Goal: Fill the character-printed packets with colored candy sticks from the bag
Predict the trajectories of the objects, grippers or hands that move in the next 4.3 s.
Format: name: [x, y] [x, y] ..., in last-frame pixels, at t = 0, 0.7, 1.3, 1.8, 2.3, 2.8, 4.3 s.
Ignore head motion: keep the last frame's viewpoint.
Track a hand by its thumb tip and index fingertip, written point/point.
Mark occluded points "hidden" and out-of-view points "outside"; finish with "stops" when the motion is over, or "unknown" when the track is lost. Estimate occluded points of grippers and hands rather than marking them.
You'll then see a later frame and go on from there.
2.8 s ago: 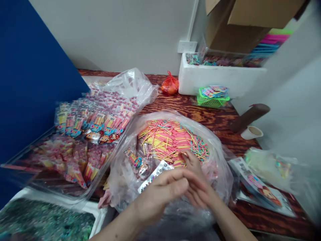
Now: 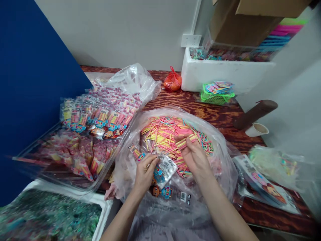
character-printed candy packet: [162, 172] [160, 170] [145, 170] [138, 162] [138, 158] stops
character-printed candy packet: [170, 193] [170, 193] [170, 193] [170, 193] [170, 193] [170, 193] [166, 170]
bunch of colored candy sticks: [186, 141] [163, 149] [146, 155] hidden hidden hidden hidden
left hand: [157, 159]/[161, 161] [156, 156]/[159, 156] [148, 161]/[150, 155] [134, 159]/[134, 159] [136, 159]/[134, 158] [134, 155]/[127, 149] [161, 169]/[164, 169]
right hand: [186, 138]/[184, 138] [165, 149]/[164, 140] [152, 157]/[144, 158] [144, 152]/[140, 145] [144, 151]/[141, 151] [171, 149]/[167, 149] [192, 138]/[191, 138]

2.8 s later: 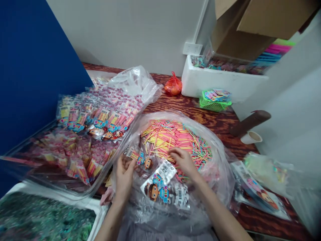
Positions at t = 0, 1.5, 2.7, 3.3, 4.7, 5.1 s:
character-printed candy packet: [159, 181] [167, 174] [199, 172] [165, 175] [163, 177] [160, 178]
bunch of colored candy sticks: hidden [199, 140] [191, 161] [189, 159] [171, 156] [161, 163]
left hand: [135, 158]/[127, 152] [162, 173]/[164, 173] [188, 172]/[193, 172] [163, 161]/[163, 160] [162, 168]/[162, 164] [162, 170]/[162, 164]
right hand: [172, 153]/[168, 153] [193, 143]/[192, 143] [184, 157]/[182, 156] [186, 158]/[182, 159] [174, 156]/[175, 144] [166, 163]/[161, 165]

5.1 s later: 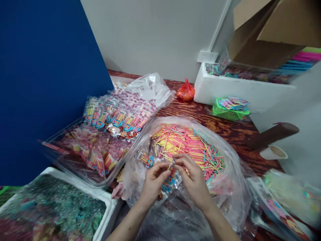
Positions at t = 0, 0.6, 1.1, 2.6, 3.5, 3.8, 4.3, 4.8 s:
character-printed candy packet: [169, 179] [159, 170] [149, 160] stops
character-printed candy packet: [169, 182] [169, 182] [169, 182] [169, 182] [169, 182] [169, 182] [169, 182] [176, 180]
bunch of colored candy sticks: hidden hidden hidden hidden [197, 160] [198, 168] [199, 163] [198, 160]
left hand: [171, 172]/[171, 166] [164, 167]/[163, 163] [151, 160]/[150, 161] [157, 169]/[161, 162] [181, 166]/[184, 159] [168, 183]/[168, 171] [166, 179]/[169, 171] [166, 177]/[166, 181]
right hand: [176, 165]/[171, 167] [169, 166]/[168, 161] [170, 172]/[167, 170] [197, 163]/[194, 166] [199, 162]/[195, 164] [200, 170]/[195, 170] [199, 170]/[195, 170] [196, 163]/[195, 163]

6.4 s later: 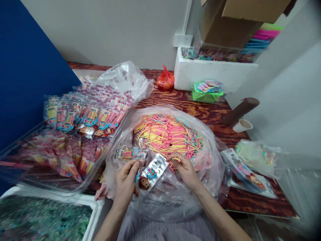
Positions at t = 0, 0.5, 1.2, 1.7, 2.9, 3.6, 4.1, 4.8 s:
character-printed candy packet: [138, 169] [148, 167] [157, 167] [158, 168] [146, 171] [128, 180] [141, 154] [143, 140]
bunch of colored candy sticks: [176, 159] [175, 159] [181, 138] [171, 144] [143, 156] hidden hidden hidden
left hand: [140, 163]/[140, 165] [147, 157]/[147, 155] [160, 160]/[164, 159] [159, 160]/[163, 158] [147, 159]/[148, 155] [113, 170]/[114, 167] [135, 142]/[137, 135] [144, 127]/[146, 128]
right hand: [172, 160]/[168, 162] [172, 158]/[168, 161] [182, 135]/[177, 137] [167, 140]/[166, 144] [147, 156]/[143, 154] [129, 155]/[127, 154] [138, 147]/[140, 142] [163, 130]/[161, 130]

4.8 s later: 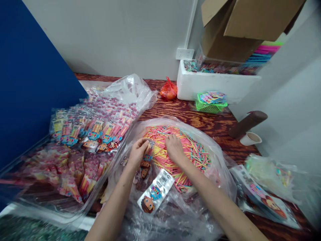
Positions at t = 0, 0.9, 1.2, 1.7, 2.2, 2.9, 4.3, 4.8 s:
character-printed candy packet: [156, 191] [156, 191] [156, 191] [156, 191] [156, 191] [156, 191] [189, 186] [156, 182]
bunch of colored candy sticks: hidden [178, 141] [175, 152] [188, 163] [187, 167] [187, 170] [184, 170] [186, 173]
left hand: [149, 141]/[150, 141] [166, 142]/[166, 135] [176, 152]/[174, 139] [162, 177]/[164, 172] [155, 186]/[157, 177] [157, 182]/[157, 185] [182, 189]/[189, 190] [155, 170]/[155, 171]
right hand: [168, 143]/[165, 143] [180, 145]/[179, 147] [176, 158]/[176, 158] [185, 164]/[184, 164] [183, 168]/[182, 168] [184, 171]/[181, 171] [183, 173]/[180, 174] [182, 172]/[178, 173]

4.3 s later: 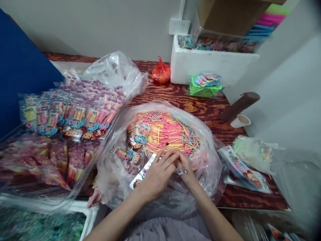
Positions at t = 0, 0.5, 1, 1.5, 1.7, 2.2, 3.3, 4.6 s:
character-printed candy packet: [179, 167] [148, 167] [152, 170] [151, 169] [149, 168] [147, 171] [144, 177] [138, 178]
bunch of colored candy sticks: [174, 153] [176, 157] [176, 157] [175, 156] [178, 154] [170, 164] [161, 165] [151, 155]
left hand: [171, 171]/[178, 171] [145, 155]/[145, 156] [151, 156]/[150, 162] [148, 158]/[149, 159] [149, 157]/[149, 158] [148, 156]/[152, 159] [146, 161]/[150, 166] [149, 159]/[151, 155]
right hand: [173, 156]/[170, 157] [173, 156]/[169, 156] [172, 157]/[169, 157] [172, 157]/[169, 157] [175, 152]/[171, 152] [164, 164]/[163, 166] [159, 167]/[157, 169] [155, 155]/[151, 154]

